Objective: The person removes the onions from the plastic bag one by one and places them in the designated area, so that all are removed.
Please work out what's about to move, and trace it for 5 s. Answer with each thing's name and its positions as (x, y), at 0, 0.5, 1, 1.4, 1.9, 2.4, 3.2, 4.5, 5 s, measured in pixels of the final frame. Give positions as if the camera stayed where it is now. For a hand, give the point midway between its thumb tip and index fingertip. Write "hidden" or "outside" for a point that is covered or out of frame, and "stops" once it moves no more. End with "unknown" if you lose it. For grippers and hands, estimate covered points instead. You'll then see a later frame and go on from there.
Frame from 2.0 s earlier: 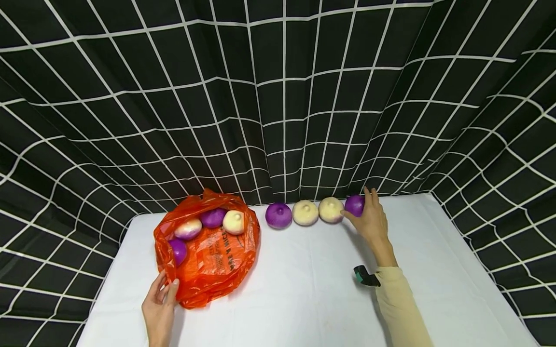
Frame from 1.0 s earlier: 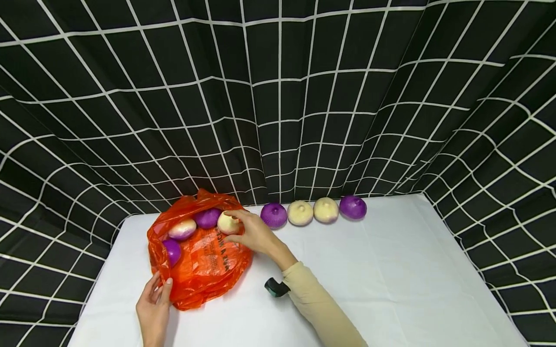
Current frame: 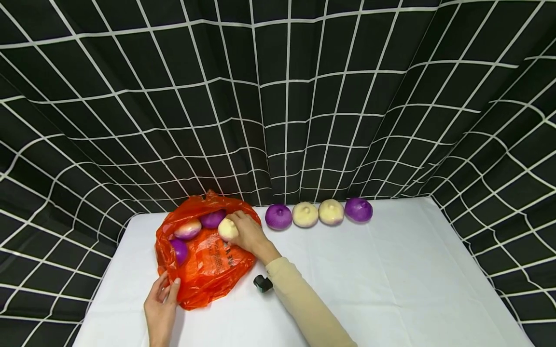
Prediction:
white onion: (228, 229) (226, 231) (223, 228) (227, 229) (250, 222) (268, 226) (275, 244) (277, 249) (277, 249)
right hand: (232, 230) (230, 233) (228, 228) (232, 228) (254, 222) (272, 226) (280, 244) (277, 236) (237, 237)

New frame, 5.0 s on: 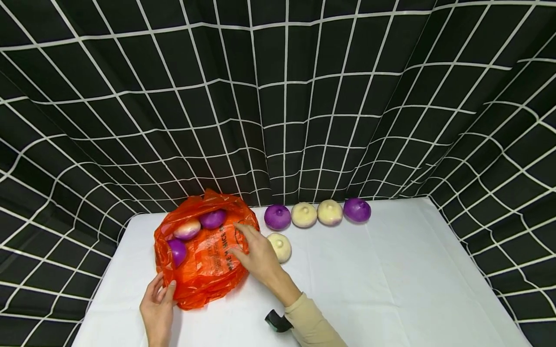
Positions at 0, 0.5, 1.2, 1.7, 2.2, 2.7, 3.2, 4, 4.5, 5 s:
purple onion: (176, 253) (176, 253) (176, 253) (176, 255) (176, 254) (181, 257) (187, 249) (222, 240) (256, 229) (287, 225)
right hand: (236, 237) (195, 251) (177, 255) (178, 255) (180, 255) (186, 257) (193, 248) (224, 239) (260, 228) (290, 224)

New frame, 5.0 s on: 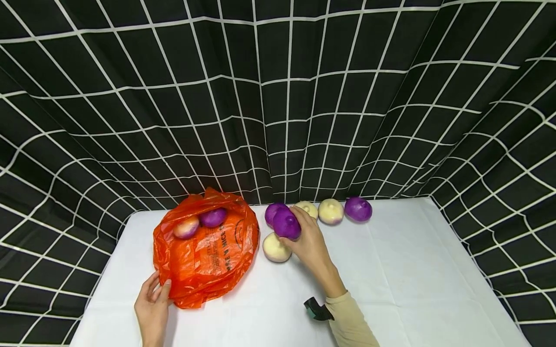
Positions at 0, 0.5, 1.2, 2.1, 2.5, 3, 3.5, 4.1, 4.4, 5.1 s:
purple onion: (288, 225) (309, 237) stops
purple onion: (213, 217) (213, 217) (213, 217) (213, 217) (213, 217) (209, 217) (206, 223) (203, 230) stops
right hand: (291, 224) (313, 236) (313, 239) (238, 232) (221, 221) (215, 218) (214, 220) (208, 228) stops

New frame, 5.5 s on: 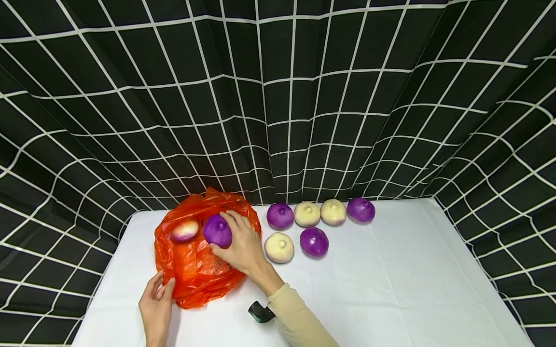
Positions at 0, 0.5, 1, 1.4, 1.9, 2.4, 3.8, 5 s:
purple onion: (218, 231) (244, 232) (284, 225) (314, 224) (341, 228) (343, 238) stops
right hand: (221, 230) (246, 229) (287, 224) (318, 221) (347, 225) (348, 235) (274, 225) (192, 232)

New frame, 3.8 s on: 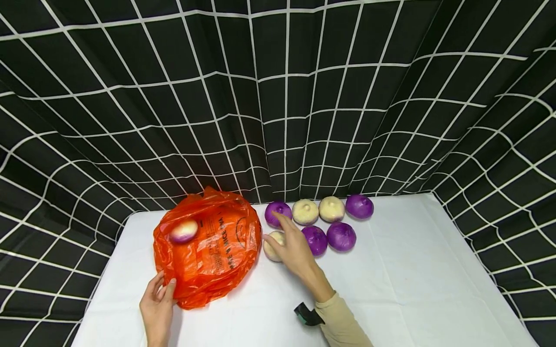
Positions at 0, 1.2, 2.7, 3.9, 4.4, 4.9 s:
white and purple onion: (183, 231) (182, 230) (194, 240) (256, 217) (300, 216) (338, 219)
right hand: (272, 224) (189, 232) (199, 236) (260, 215) (306, 216) (346, 217)

